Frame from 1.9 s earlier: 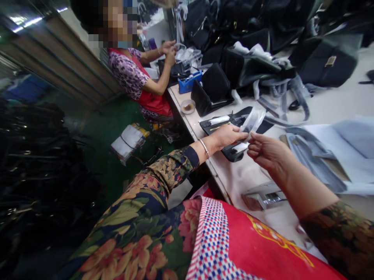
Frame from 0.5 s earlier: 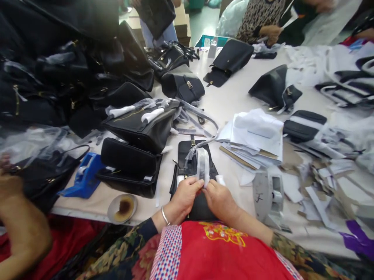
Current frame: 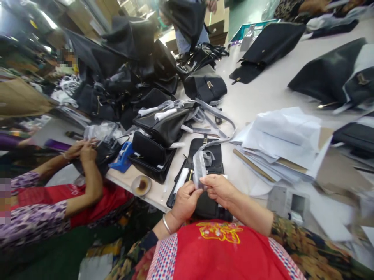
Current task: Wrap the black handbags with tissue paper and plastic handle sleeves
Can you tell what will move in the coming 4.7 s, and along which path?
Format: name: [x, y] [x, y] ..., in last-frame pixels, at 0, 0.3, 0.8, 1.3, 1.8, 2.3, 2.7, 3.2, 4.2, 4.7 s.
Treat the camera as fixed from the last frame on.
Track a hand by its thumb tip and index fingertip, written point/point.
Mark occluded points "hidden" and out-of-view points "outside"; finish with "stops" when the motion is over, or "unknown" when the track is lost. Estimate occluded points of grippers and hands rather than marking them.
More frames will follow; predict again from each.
black handbag with plastic-sleeved straps: [203, 173] [197, 171] [191, 170] [198, 168] [199, 167] [201, 169] [203, 171] [197, 172] [191, 173] [196, 173]
white tissue paper roll: [215, 179] [215, 179] [215, 179] [215, 179] [215, 179] [215, 179] [220, 188] [202, 184] [202, 183] [211, 184]
left hand: [201, 188]/[200, 195] [197, 176]/[194, 182] [195, 187]/[192, 191] [202, 176]/[198, 181] [204, 172]/[207, 178] [204, 169]/[205, 176] [206, 173]/[208, 177] [206, 173]/[208, 178] [206, 179]/[208, 186] [210, 180]/[212, 182]
right hand: [200, 179]/[206, 183] [199, 187]/[199, 191] [191, 177]/[198, 181] [202, 180]/[206, 186] [200, 171]/[206, 175] [222, 175]/[221, 174] [221, 188]/[222, 190] [209, 186]/[213, 189] [215, 201]/[211, 197] outside

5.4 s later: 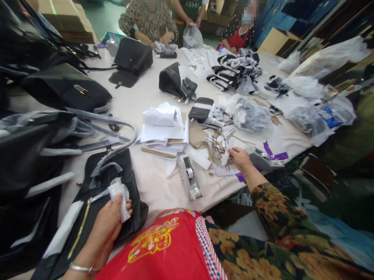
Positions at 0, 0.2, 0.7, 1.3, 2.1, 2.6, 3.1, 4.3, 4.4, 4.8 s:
black handbag with plastic-sleeved straps: [100, 204] [102, 203] [93, 209] [93, 214] [93, 210] [93, 207] stops
white tissue paper roll: [120, 200] [120, 199] [114, 207] [113, 211] [114, 203] [115, 200] stops
brown and white cardboard strip: [226, 157] [221, 152] [154, 203] [134, 199] [129, 207] [133, 210] [130, 203] [135, 196] [137, 197] [140, 199]
left hand: [123, 197]/[127, 196] [122, 197]/[126, 196] [118, 196]/[123, 201] [119, 199]/[124, 204] [119, 191]/[125, 194] stops
right hand: [226, 150]/[229, 153] [226, 145]/[228, 148] [148, 202]/[156, 200] [126, 204]/[135, 199] [123, 207]/[130, 201] [131, 200]/[134, 198] [132, 194]/[134, 198] [123, 189]/[124, 187] [123, 189]/[124, 186] [119, 196]/[122, 192]

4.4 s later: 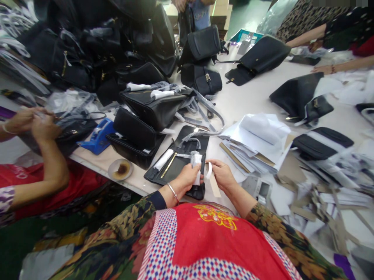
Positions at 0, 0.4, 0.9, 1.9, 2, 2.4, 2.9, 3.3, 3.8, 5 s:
white tissue paper roll: [198, 167] [197, 167] [196, 167] [196, 168] [196, 168] [191, 168] [190, 170] [195, 169] [197, 166] [193, 170]
brown and white cardboard strip: [212, 178] [219, 183] [220, 183] [212, 189] [210, 188] [211, 172] [202, 170] [202, 173] [195, 170] [194, 169]
left hand: [202, 163]/[201, 166] [201, 164]/[201, 166] [200, 163]/[200, 166] [200, 163]/[200, 167] [201, 163]/[200, 166] [194, 163]/[196, 167] [195, 164]/[194, 169] [200, 167]/[197, 172] [200, 172]/[197, 175] [200, 172]/[196, 176]
right hand: [207, 165]/[206, 162] [207, 168]/[206, 166] [207, 168]/[207, 166] [206, 175]/[202, 175] [204, 178]/[202, 170] [204, 168]/[205, 166] [201, 171]/[201, 171] [196, 168]/[195, 169] [192, 168]/[193, 169] [201, 171]/[200, 175]

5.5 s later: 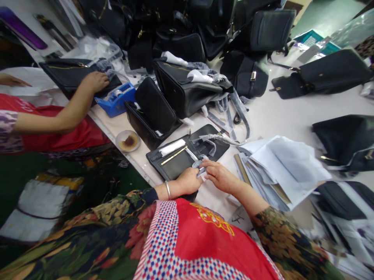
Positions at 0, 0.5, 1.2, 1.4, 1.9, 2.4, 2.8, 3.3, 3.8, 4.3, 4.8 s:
right hand: [205, 176]/[206, 179] [208, 171]/[203, 172] [200, 170]/[202, 173] [208, 172]/[203, 167] [206, 180]/[201, 171] [206, 180]/[202, 172] [202, 172]/[203, 174] [206, 174]/[205, 176] [207, 174]/[206, 176] [206, 176]/[205, 176] [207, 179]/[206, 180]

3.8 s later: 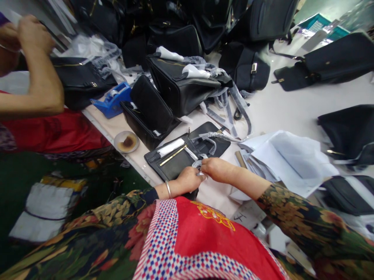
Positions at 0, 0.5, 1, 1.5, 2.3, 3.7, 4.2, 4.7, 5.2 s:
white tissue paper roll: [200, 173] [200, 176] [200, 175] [198, 182] hidden [205, 177] [204, 173] stops
right hand: [207, 173]/[206, 176] [206, 176]/[205, 176] [207, 179]/[206, 179] [208, 180]/[203, 178] [291, 245]/[289, 235] unknown

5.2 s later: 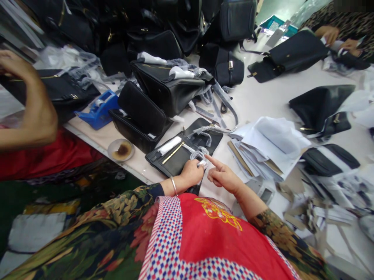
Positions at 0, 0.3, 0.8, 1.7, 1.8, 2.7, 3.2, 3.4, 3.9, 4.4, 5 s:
right hand: [210, 177]/[204, 156] [208, 177]/[204, 155] [215, 175]/[206, 160] [210, 167]/[204, 159] [210, 167]/[204, 160] [208, 167]/[203, 159] [208, 172]/[208, 153] [207, 175]/[208, 152] [211, 179]/[207, 160] [214, 174]/[205, 161] [214, 171]/[204, 162]

